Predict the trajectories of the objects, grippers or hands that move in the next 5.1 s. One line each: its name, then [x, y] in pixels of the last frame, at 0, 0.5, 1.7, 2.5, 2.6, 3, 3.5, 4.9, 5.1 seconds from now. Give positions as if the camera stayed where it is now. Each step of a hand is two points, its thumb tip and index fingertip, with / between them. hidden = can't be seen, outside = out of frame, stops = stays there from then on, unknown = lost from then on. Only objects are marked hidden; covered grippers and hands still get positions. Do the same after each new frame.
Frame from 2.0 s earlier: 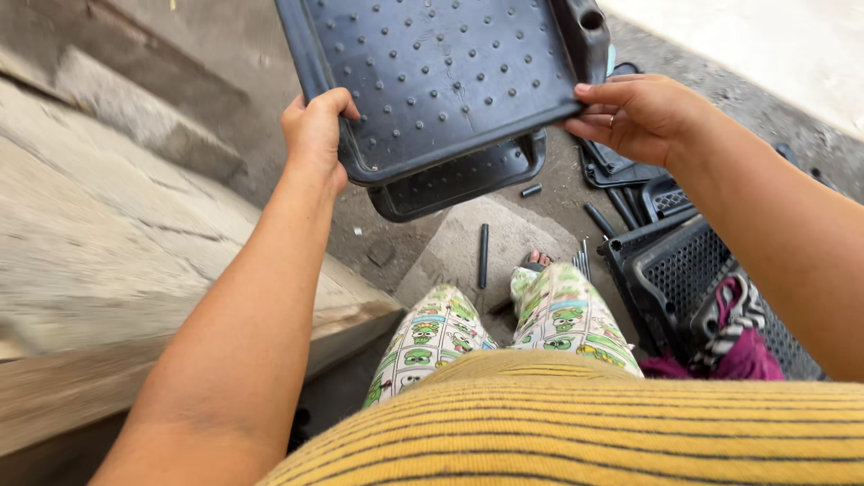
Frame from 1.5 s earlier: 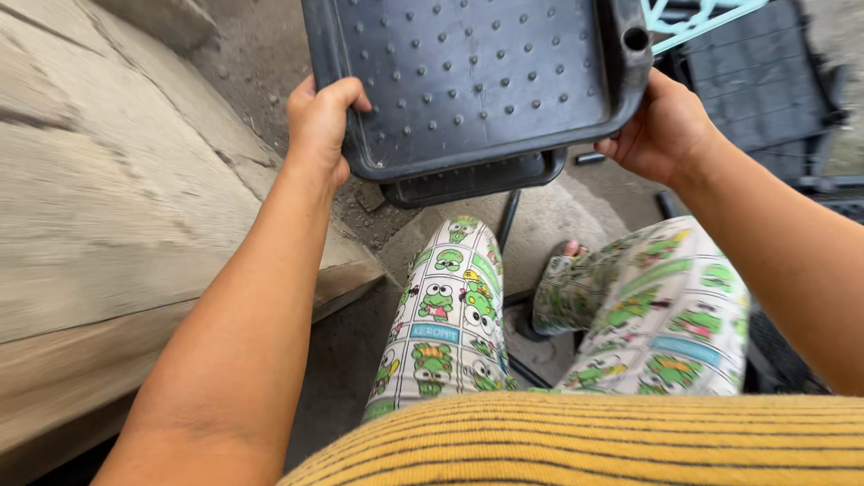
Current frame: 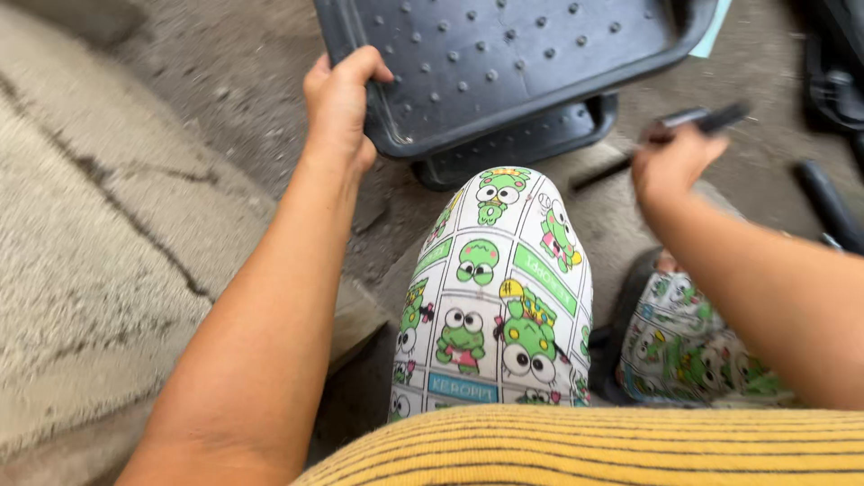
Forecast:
black plastic two-tier rack: [506, 54] [626, 28] [671, 73] [624, 110] [631, 107] [646, 102] [646, 85] [649, 90] [642, 91]
black plastic tube: [661, 144] hidden outside outside outside outside outside outside outside
left hand: [383, 66]/[374, 54] [509, 6]/outside [522, 20]/[525, 7] [507, 85]/[510, 73] [515, 86]/[517, 73] [541, 72]/[538, 59] [533, 74]/[523, 62] stops

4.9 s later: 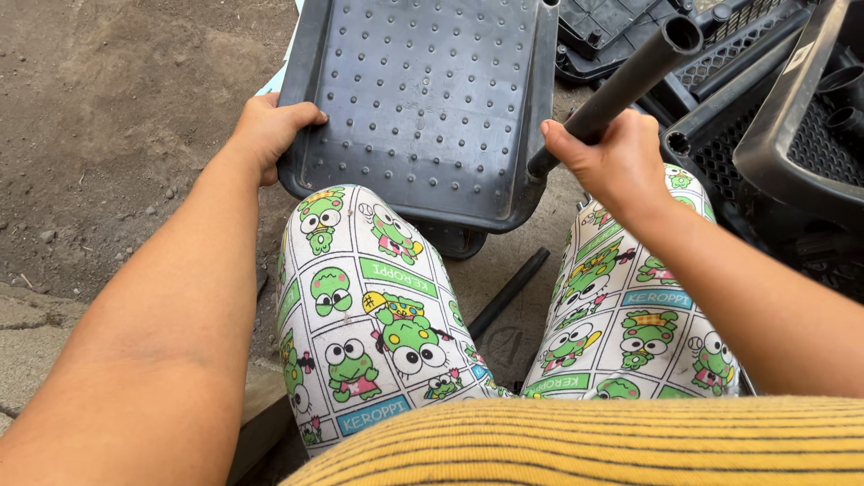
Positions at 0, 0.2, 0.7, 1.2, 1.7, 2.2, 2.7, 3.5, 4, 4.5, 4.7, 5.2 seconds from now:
black plastic two-tier rack: [425, 101] [421, 104] [422, 99] [428, 86] [415, 98] [421, 96] [367, 112] [367, 105] [406, 86] [399, 61] [396, 52] [394, 54]
black plastic tube: [614, 97] [607, 96] [611, 85] [624, 58] [615, 55] [627, 77] [555, 81] [560, 75] [606, 149] [581, 161] [599, 150] [617, 148]
black plastic tube: [509, 293] [509, 293] [509, 293] [509, 293] [509, 293] [509, 293] [509, 293] [492, 257] [567, 107] [517, 89] [518, 68] [525, 79]
left hand: [319, 114]/[313, 108] [316, 117]/[313, 111] [318, 115]/[315, 111] [326, 117]/[315, 100] [308, 89]/[297, 74] [313, 99]/[303, 86] [265, 84]/[238, 67] [291, 39]/[277, 51] [380, 23]/[358, 57] [354, 28]/[369, 60] [361, 22]/[369, 61] [363, 22]/[369, 67]
right hand: [541, 132]/[562, 139] [547, 116]/[548, 103] [573, 47]/[601, 73] [591, 13]/[619, 31] [565, 55]/[600, 79] [545, 132]/[571, 116] [475, 280]/[470, 275] [480, 235]/[489, 242] [608, 152]/[566, 79] [558, 144]/[550, 71] [570, 130]/[542, 43] [600, 122]/[550, 56]

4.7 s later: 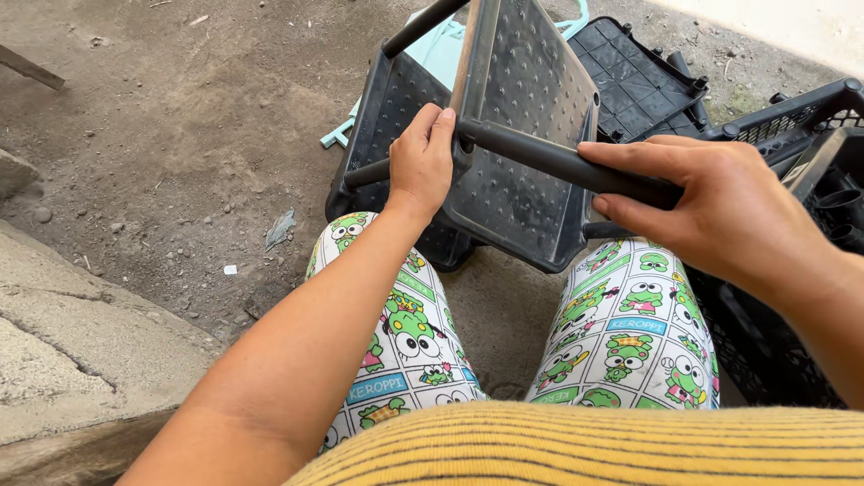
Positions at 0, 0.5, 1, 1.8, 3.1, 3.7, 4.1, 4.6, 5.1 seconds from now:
black plastic two-tier rack: [466, 132] [464, 134] [466, 134] [456, 130] [451, 142] [448, 135] [459, 133] [445, 108] [403, 109]
black plastic tube: [614, 229] [629, 230] [677, 223] [664, 208] [663, 221] [661, 210] [673, 214] [622, 186] [594, 110]
black plastic tube: [574, 165] [574, 175] [569, 151] [557, 132] [552, 165] [561, 157] [570, 160] [574, 252] [572, 240]
left hand: [446, 109]/[443, 136] [447, 109]/[442, 139] [446, 111]/[442, 142] [451, 113]/[448, 145] [462, 114]/[470, 168] [459, 111]/[469, 162] [479, 107]/[472, 148] [472, 22]/[466, 28] [412, 44]/[440, 75]
right hand: [595, 208]/[581, 147] [617, 206]/[585, 156] [621, 170]/[579, 133] [631, 150]/[602, 94] [600, 156]/[652, 161] [623, 169]/[681, 125] [618, 180]/[668, 159] [568, 260]/[593, 241] [576, 249]/[571, 241]

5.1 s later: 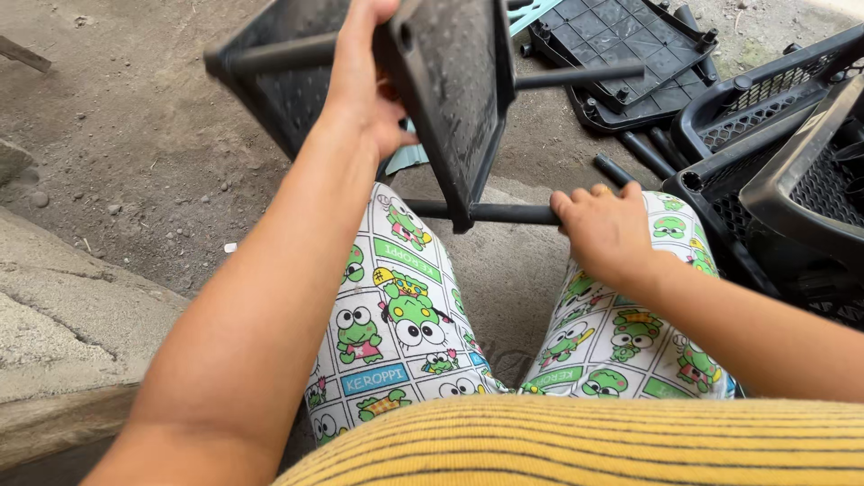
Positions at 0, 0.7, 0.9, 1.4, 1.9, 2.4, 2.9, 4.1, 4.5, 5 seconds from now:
black plastic two-tier rack: [378, 81] [304, 106] [319, 109] [321, 114] [366, 106] [363, 96] [348, 100] [330, 111] [329, 111] [302, 116]
black plastic tube: [581, 76] [479, 88] [510, 125] [485, 117] [485, 73] [500, 93] [486, 80] [471, 93] [470, 95] [445, 99]
black plastic tube: [553, 215] [500, 211] [500, 247] [478, 245] [502, 197] [510, 208] hidden [458, 208] [463, 217] [442, 229]
black plastic tube: [614, 171] [614, 171] [614, 171] [614, 171] [614, 171] [614, 171] [614, 171] [605, 199] [504, 56] [429, 66]
left hand: [379, 8]/[415, 43] [345, 60]/[390, 87] [363, 82]/[386, 90] [414, 90]/[400, 110] [505, 98]/[448, 45] [490, 98]/[470, 32] [469, 108]/[481, 46] [440, 119]/[457, 74] [427, 101]/[437, 42] [445, 121]/[391, 118]
right hand: [566, 224]/[561, 216] [446, 179]/[455, 130] [404, 132]/[413, 66] [417, 156]/[431, 92] [490, 139]/[502, 69] [491, 147]/[511, 61] [506, 133]/[545, 59] [570, 197]/[578, 189] [516, 108]/[507, 89] [456, 107]/[461, 66]

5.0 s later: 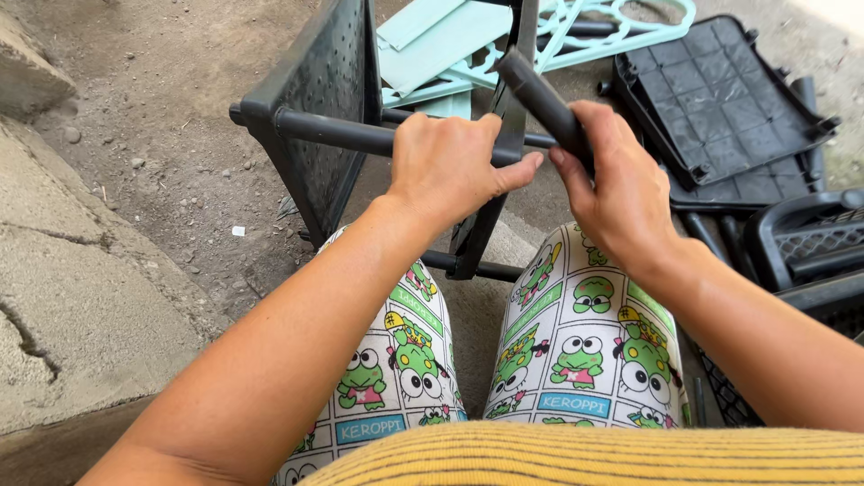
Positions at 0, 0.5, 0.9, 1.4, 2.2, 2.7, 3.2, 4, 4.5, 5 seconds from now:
black plastic two-tier rack: [391, 121] [364, 105] [368, 113] [367, 121] [380, 122] [370, 125] [375, 123] [371, 132] [371, 121] [399, 101]
black plastic tube: [543, 140] [557, 83] [552, 76] [534, 78] [552, 96] [548, 85] [534, 98] [543, 96] [549, 77] [574, 69]
black plastic tube: [502, 271] [531, 232] [545, 228] [539, 229] [530, 247] [530, 237] [525, 246] [526, 243] [536, 235] [604, 72]
black plastic tube: [560, 119] [532, 128] [521, 122] [545, 120] [567, 146] [577, 138] [580, 153] [560, 155] [575, 164] [599, 178]
left hand: [538, 163]/[480, 144] [468, 68]/[427, 108] [419, 55]/[411, 111] [441, 68]/[433, 124] [450, 81]/[444, 136] [454, 86]/[448, 144] [463, 91]/[454, 147] [476, 96]/[459, 146] [493, 38]/[487, 59] [478, 48]/[468, 43]
right hand: [555, 153]/[573, 113] [545, 157]/[551, 107] [544, 144]/[533, 91] [537, 140]/[533, 92] [532, 156]/[552, 139] [515, 166]/[545, 137] [538, 205]/[564, 175] [536, 180]/[552, 171] [517, 178]/[514, 171] [499, 218]/[521, 163]

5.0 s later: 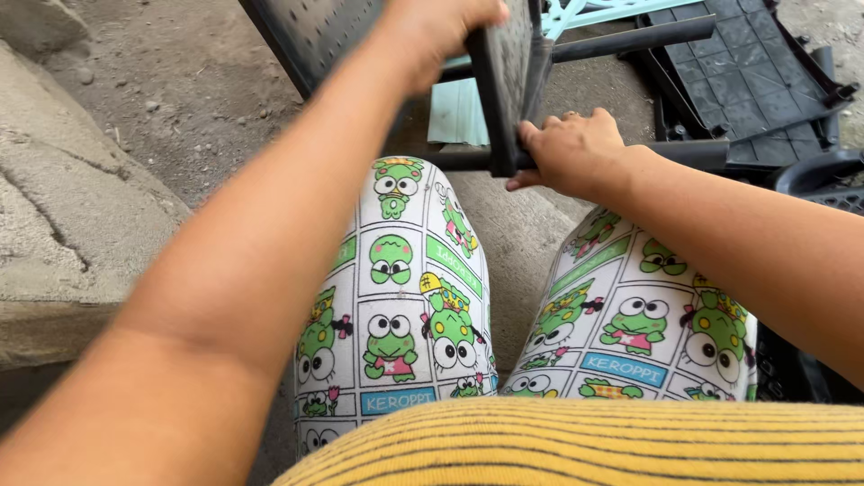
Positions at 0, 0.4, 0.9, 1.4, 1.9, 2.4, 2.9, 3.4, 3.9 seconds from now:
black plastic two-tier rack: [405, 61] [408, 82] [401, 82] [383, 94] [425, 64] [428, 46] [415, 59] stops
black plastic tube: [602, 33] [634, 25] [687, 10] outside outside hidden hidden hidden hidden
black plastic tube: [632, 39] [563, 146] [525, 162] [583, 121] [636, 82] [595, 56] [583, 34] stops
black plastic tube: [624, 157] [527, 232] [506, 269] [504, 260] [553, 219] [585, 190] [580, 163] stops
black plastic tube: hidden hidden [737, 200] [737, 200] [737, 200] [737, 200] [737, 200] [732, 236] [815, 116]
left hand: [495, 4]/outside [536, 110]/[524, 88] [497, 102]/[438, 12] [483, 157]/[486, 53] [535, 116]/[519, 37] [557, 104]/[529, 22] [531, 77]/outside [525, 75]/outside [537, 70]/outside
right hand: [505, 194]/[531, 137] [570, 3]/outside [505, 93]/[516, 24] [514, 193]/[494, 111] [558, 175]/[548, 79] [631, 151]/[628, 82] [658, 226]/[679, 186] [668, 266]/[662, 257] [604, 175]/[607, 161]

